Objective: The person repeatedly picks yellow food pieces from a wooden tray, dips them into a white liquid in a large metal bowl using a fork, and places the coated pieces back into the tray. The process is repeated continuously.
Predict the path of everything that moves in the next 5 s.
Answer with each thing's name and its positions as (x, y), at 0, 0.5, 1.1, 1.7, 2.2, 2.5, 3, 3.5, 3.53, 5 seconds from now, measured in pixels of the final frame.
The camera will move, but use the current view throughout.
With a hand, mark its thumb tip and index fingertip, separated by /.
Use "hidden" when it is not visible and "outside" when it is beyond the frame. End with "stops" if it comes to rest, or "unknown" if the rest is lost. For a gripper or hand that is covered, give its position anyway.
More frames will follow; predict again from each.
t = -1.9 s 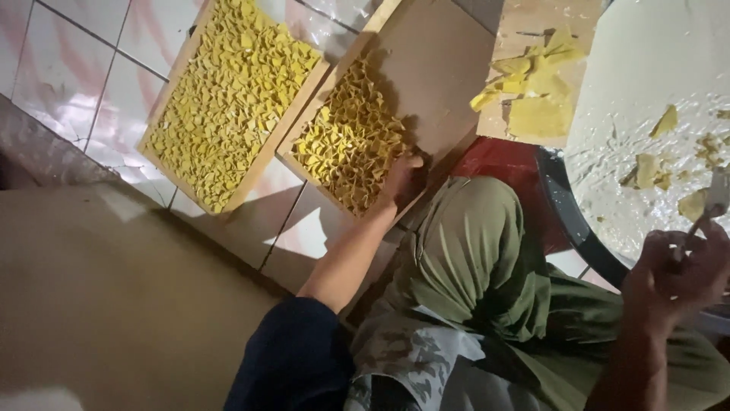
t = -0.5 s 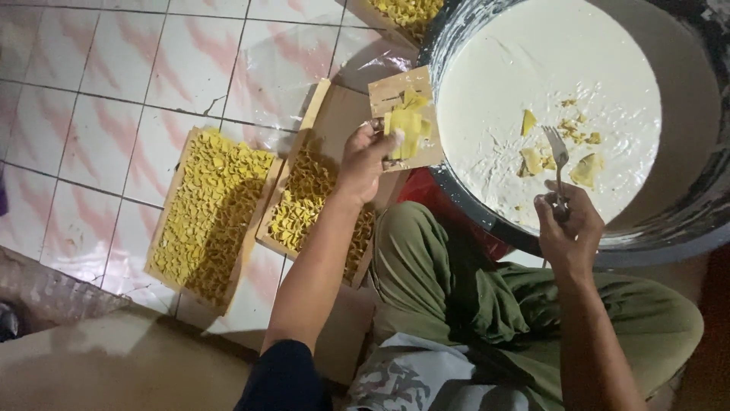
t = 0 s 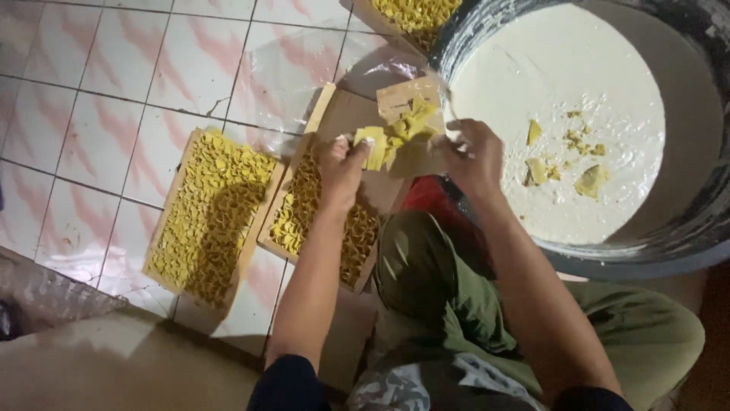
metal fork: (449, 112) (464, 111) (441, 118) (454, 107) (450, 85) (517, 97) (460, 108) hidden hidden (566, 118)
yellow dough wrapper: (370, 146) (404, 147) hidden hidden hidden hidden (398, 137) (395, 148) (397, 150) (515, 180)
stack of yellow dough wrappers: (411, 135) (428, 144) (421, 152) (413, 144) (429, 126) (480, 142) (435, 152) (427, 138) (428, 137) (419, 146)
left hand: (371, 141)/(371, 142) (404, 151)/(400, 144) (366, 148)/(358, 128) (384, 147)/(389, 135) (414, 138)/(403, 113) (419, 176)/(421, 154) (388, 142)/(394, 141) (384, 137)/(388, 139) (385, 138)/(389, 140) (525, 181)/(526, 175)
right hand: (443, 137)/(448, 124) (455, 151)/(457, 144) (441, 155)/(443, 146) (439, 143)/(438, 131) (438, 138)/(438, 126) (495, 148)/(498, 132) (450, 157)/(450, 142) (426, 138)/(424, 112) (425, 137)/(421, 114) (538, 162)/(544, 154)

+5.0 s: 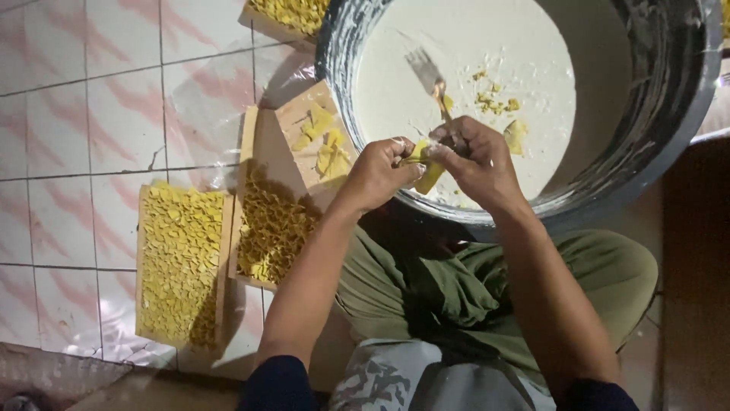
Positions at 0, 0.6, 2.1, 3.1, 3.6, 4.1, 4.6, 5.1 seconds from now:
metal fork: (440, 98) (457, 99) (481, 192) (481, 184) (470, 158) (527, 163) (504, 147) (506, 148)
yellow dough wrapper: (425, 166) (435, 155) (395, 153) (405, 155) (430, 141) (442, 157) (456, 181) (460, 170)
left hand: (422, 170)/(424, 163) (414, 173)/(398, 144) (381, 138)/(385, 144) (384, 134)/(396, 142) (400, 122)/(418, 130) (421, 126)/(431, 139) (440, 157)/(445, 173) (444, 190)/(439, 166)
right hand: (429, 149)/(433, 139) (441, 146)/(441, 145) (497, 200)/(490, 204) (523, 198)/(503, 194) (491, 201)/(488, 182) (512, 199)/(516, 184) (480, 183)/(486, 183) (482, 182)/(483, 166)

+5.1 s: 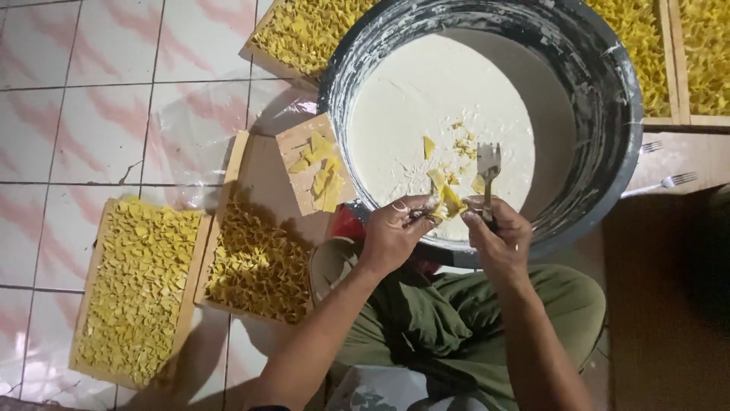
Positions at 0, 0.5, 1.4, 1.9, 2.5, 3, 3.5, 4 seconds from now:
metal fork: (488, 186) (476, 190) (436, 189) (441, 189) (453, 179) (461, 182) (482, 195) (466, 198)
yellow dough wrapper: (449, 202) (438, 211) (405, 221) (418, 230) (428, 231) (183, 195) hidden hidden
left hand: (435, 218)/(432, 197) (406, 227)/(398, 203) (403, 231)/(394, 196) (409, 229)/(424, 222) (416, 233)/(425, 230) (174, 202)/(173, 194) (238, 189)/(248, 187) (268, 187)/(274, 184)
right hand: (466, 214)/(468, 201) (454, 221)/(454, 213) (417, 222)/(425, 204) (424, 226)/(441, 199) (436, 229)/(451, 199) (452, 207)/(459, 195) (475, 216)/(478, 204) (457, 217)/(462, 204)

